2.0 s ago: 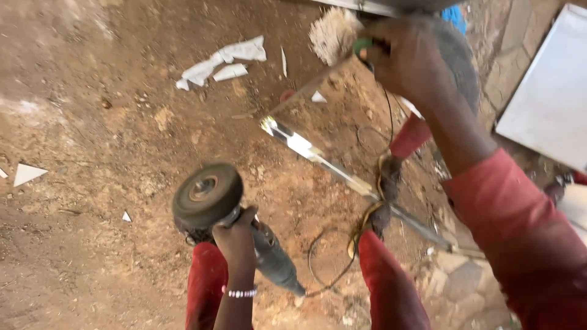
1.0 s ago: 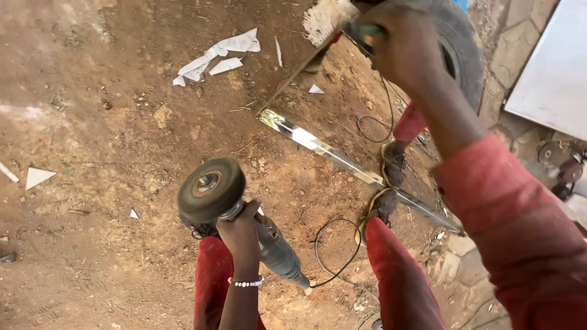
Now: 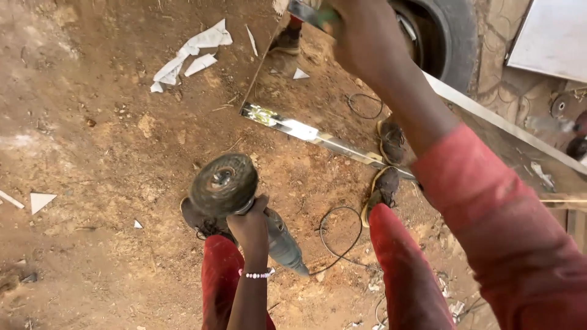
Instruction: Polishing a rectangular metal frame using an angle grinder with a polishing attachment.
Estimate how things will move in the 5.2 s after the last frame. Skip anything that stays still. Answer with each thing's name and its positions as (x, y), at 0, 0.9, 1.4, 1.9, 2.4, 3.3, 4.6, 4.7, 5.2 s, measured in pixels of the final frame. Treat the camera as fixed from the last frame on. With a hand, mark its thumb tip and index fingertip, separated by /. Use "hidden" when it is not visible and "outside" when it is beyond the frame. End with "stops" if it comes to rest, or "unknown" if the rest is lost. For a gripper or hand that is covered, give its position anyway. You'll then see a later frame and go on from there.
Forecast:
teal angle grinder with polishing wheel: (261, 224) (264, 228) (267, 225) (268, 224) (271, 223) (298, 260) (421, 207) (416, 206) (390, 196)
green polishing compound block: (327, 16) (308, 12) (330, 26) (351, 40) (280, 2) hidden hidden hidden hidden
left hand: (267, 198)/(264, 211) (266, 205)/(268, 213) (269, 202)/(269, 207) (269, 198)/(269, 199) (276, 199)/(277, 205) (294, 215)/(287, 196) (465, 144)/(443, 137) (464, 143)/(445, 133) (429, 129)/(409, 118)
right hand: (337, 15)/(335, 29) (333, 31)/(326, 16) (329, 33)/(320, 32) (368, 56)/(353, 49) outside/(316, 24) (289, 218)/(281, 214) outside outside outside

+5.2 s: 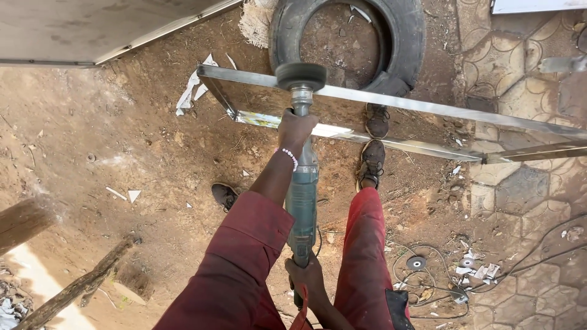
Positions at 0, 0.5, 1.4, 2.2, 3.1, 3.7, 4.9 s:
teal angle grinder with polishing wheel: (302, 170) (280, 165) (222, 149) (212, 153) (260, 160) (274, 164) (302, 164)
left hand: (313, 123)/(306, 116) (289, 117)/(277, 110) (224, 100)/(211, 96) (222, 106)/(216, 98) (275, 113)/(266, 102) (290, 115)/(286, 108) (316, 117)/(306, 110)
right hand: (288, 262)/(295, 263) (272, 260)/(279, 260) (235, 245)/(239, 242) (203, 260)/(208, 254) (236, 263)/(243, 261) (249, 264)/(258, 264) (285, 264)/(291, 262)

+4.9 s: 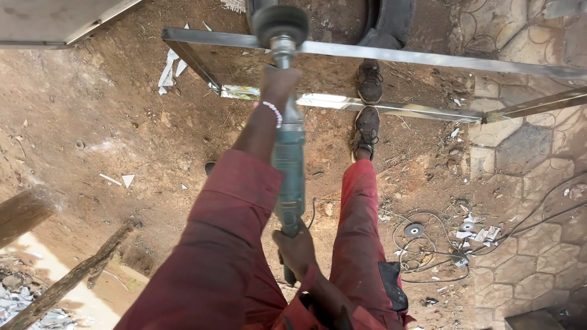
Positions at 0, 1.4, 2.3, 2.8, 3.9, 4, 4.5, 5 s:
teal angle grinder with polishing wheel: (288, 131) (253, 127) (210, 127) (270, 132) (294, 129) (307, 130) (319, 131) (325, 134)
left hand: (300, 80)/(289, 73) (263, 72)/(255, 67) (212, 78)/(202, 67) (279, 79)/(276, 75) (305, 81)/(294, 72) (319, 80)/(308, 75) (334, 81)/(320, 76) (338, 85)/(326, 80)
right hand: (276, 234)/(282, 231) (244, 236)/(249, 228) (215, 235)/(221, 233) (257, 239)/(267, 237) (279, 238)/(287, 236) (289, 238)/(298, 237) (295, 237)/(304, 237) (301, 241)/(309, 242)

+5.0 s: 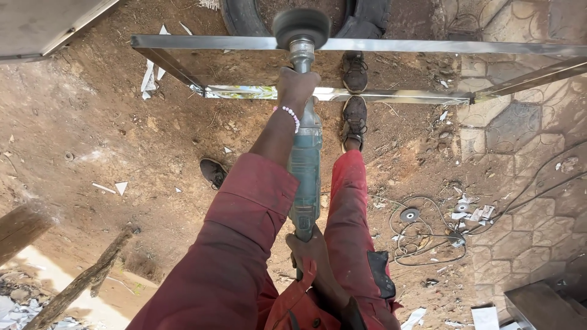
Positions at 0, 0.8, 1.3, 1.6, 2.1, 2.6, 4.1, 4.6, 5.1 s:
teal angle grinder with polishing wheel: (305, 131) (302, 131) (250, 126) (179, 124) (322, 132) (320, 130) (349, 132) (212, 124) (159, 193)
left hand: (314, 81)/(303, 77) (310, 82)/(296, 73) (252, 75)/(246, 69) (166, 75)/(152, 64) (327, 81)/(316, 76) (330, 78)/(313, 72) (364, 85)/(351, 79) (204, 76)/(187, 69) (127, 171)/(117, 173)
right hand: (290, 238)/(298, 239) (292, 235)/(298, 237) (256, 234)/(266, 232) (207, 227)/(214, 223) (304, 238)/(311, 253) (309, 239)/(319, 238) (326, 238)/(337, 243) (241, 227)/(247, 222) (231, 234)/(246, 219)

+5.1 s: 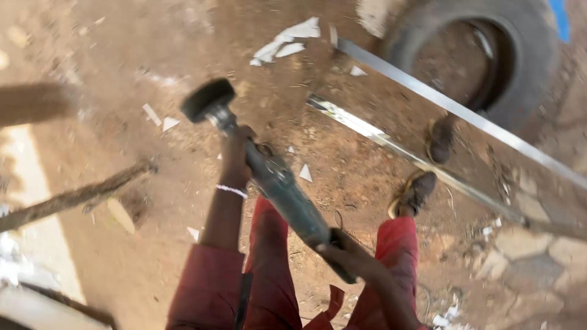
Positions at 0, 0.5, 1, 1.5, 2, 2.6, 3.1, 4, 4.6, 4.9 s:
teal angle grinder with polishing wheel: (267, 171) (303, 188) (315, 185) (314, 177) (313, 169) (309, 167) (308, 165) (308, 172) (318, 174) (333, 176)
green polishing compound block: hidden hidden (321, 141) (493, 91) (458, 93) (401, 65) (404, 65) (460, 98) (499, 123) (365, 138)
left hand: (254, 134)/(242, 129) (304, 163)/(303, 159) (317, 161)/(316, 158) (316, 159)/(308, 158) (319, 161)/(316, 159) (312, 159)/(310, 159) (312, 153)/(310, 154) (311, 157)/(309, 149) (319, 157)/(318, 148) (336, 157)/(336, 140)
right hand: (317, 248)/(320, 236) (293, 150)/(290, 145) (322, 144)/(323, 138) (495, 87)/(502, 82) (463, 88)/(467, 83) (405, 61)/(405, 63) (411, 60)/(410, 57) (459, 91)/(459, 100) (509, 121)/(497, 124) (370, 137)/(367, 138)

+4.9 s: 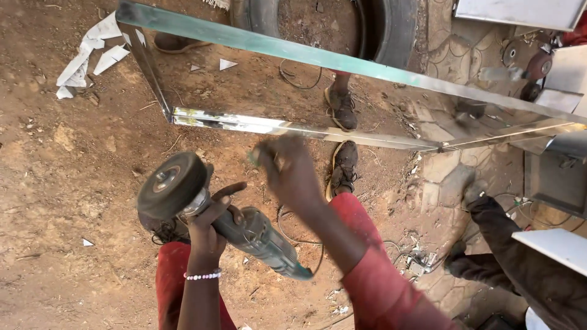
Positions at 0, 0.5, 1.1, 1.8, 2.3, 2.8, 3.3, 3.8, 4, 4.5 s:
teal angle grinder with polishing wheel: (238, 225) (228, 246) (376, 192) (355, 195) (353, 195) (312, 189) (355, 194) (221, 169) (179, 166) (235, 157)
left hand: (229, 198)/(219, 172) (206, 211)/(187, 210) (376, 121)/(370, 116) (384, 136)/(360, 132) (379, 135)/(353, 130) (331, 116)/(322, 112) (375, 130)/(363, 123) (212, 87)/(193, 84) (159, 87)/(138, 85) (231, 73)/(217, 71)
right hand: (260, 154)/(257, 155) (279, 302)/(291, 238) outside outside/(336, 326) (326, 329)/(323, 321) outside outside (281, 326)/(291, 327) (258, 329)/(262, 299) outside

